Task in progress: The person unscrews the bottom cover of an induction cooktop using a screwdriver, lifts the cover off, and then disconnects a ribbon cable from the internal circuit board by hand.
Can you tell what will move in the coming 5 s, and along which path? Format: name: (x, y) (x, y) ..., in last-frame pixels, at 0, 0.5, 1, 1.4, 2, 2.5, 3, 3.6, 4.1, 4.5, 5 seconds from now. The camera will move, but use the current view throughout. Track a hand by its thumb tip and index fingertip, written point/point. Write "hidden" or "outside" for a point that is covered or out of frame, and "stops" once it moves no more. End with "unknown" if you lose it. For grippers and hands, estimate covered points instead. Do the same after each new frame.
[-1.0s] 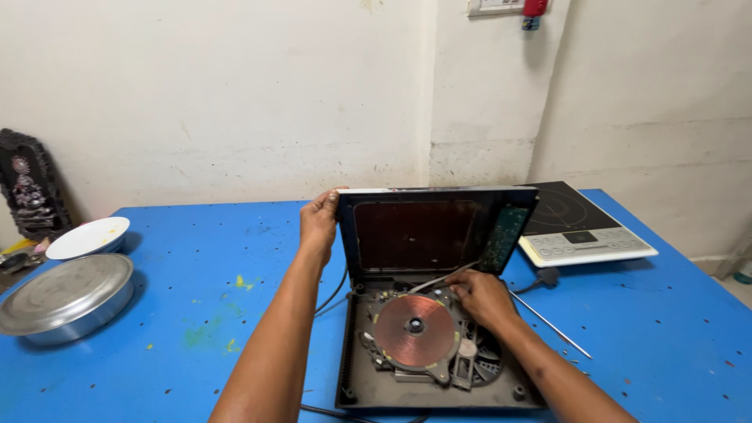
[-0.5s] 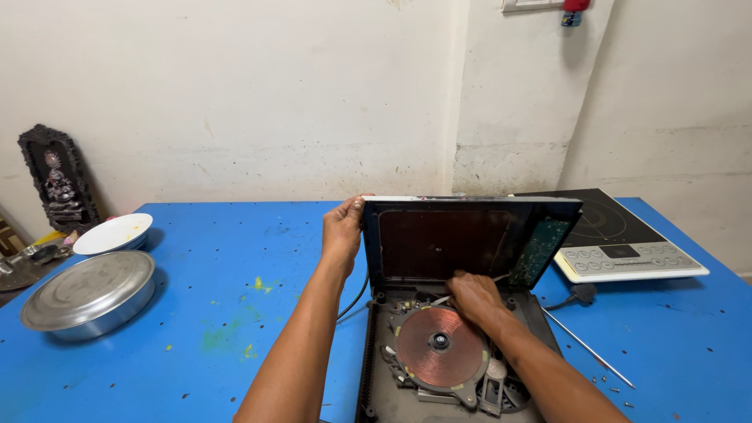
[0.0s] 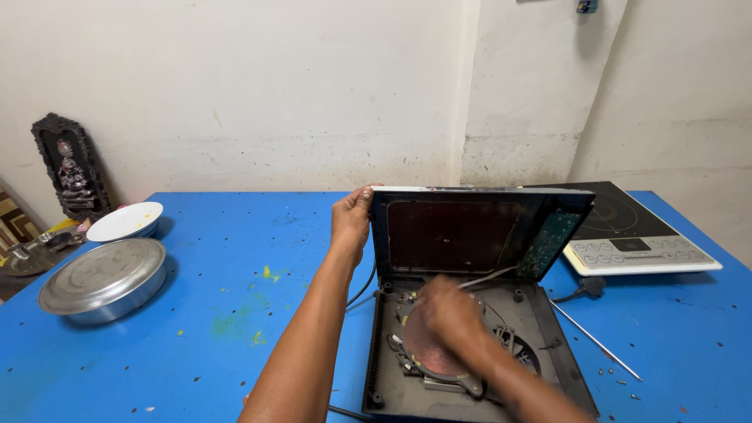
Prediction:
black cooktop cover panel with green circuit board: (474, 234) (477, 246) (479, 262) (492, 272) (475, 264) (455, 260) (463, 258) (479, 263) (481, 260) (473, 257) (469, 259)
cooktop base with copper coil: (472, 350) (472, 355) (501, 366) (522, 379) (513, 377) stops
gray ribbon cable: (476, 281) (476, 281) (476, 281) (476, 281) (492, 291) hidden hidden hidden hidden (466, 294) (503, 270)
left hand: (371, 187)/(384, 188) (371, 200)/(382, 198) (388, 232)/(392, 226) (415, 268)/(417, 252) (411, 249)/(416, 236) (407, 242)/(412, 229) (410, 249)/(417, 234) (415, 263)/(420, 246) (413, 260)/(420, 244) (401, 237)/(406, 223) (389, 224)/(391, 220)
right hand: (425, 308)/(424, 301) (381, 411)/(382, 409) outside outside (487, 321)/(469, 314) (481, 319)/(478, 316) (466, 317)/(470, 297) (457, 306)/(457, 290) (464, 313)/(459, 298) (473, 290)/(468, 282) (522, 253)/(520, 251)

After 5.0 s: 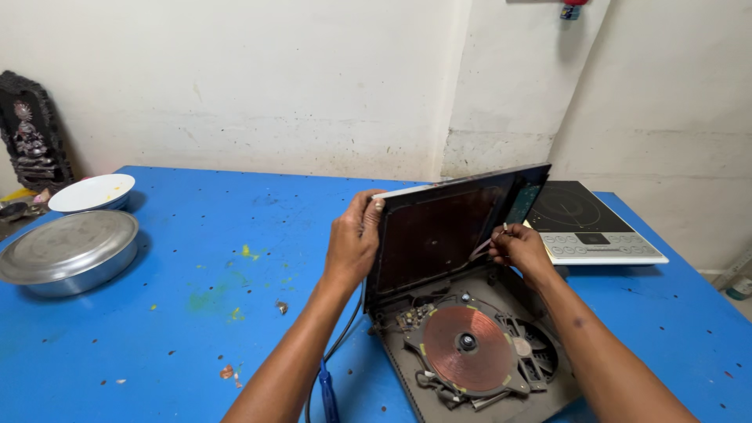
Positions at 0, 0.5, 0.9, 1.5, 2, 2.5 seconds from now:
black cooktop cover panel with green circuit board: (452, 235) (449, 234) (448, 235) (431, 218) (404, 217) (378, 227)
gray ribbon cable: (481, 248) (483, 271) (487, 274) (484, 256) (456, 253) (415, 265)
left hand: (380, 200)/(381, 197) (405, 228)/(387, 202) (395, 231)/(391, 223) (377, 219)/(369, 212) (352, 219)/(344, 213) (329, 222)/(322, 223)
right hand: (497, 236)/(494, 235) (512, 275)/(509, 272) (497, 278)/(497, 272) (491, 264)/(491, 260) (457, 288)/(454, 268) (434, 308)/(434, 278)

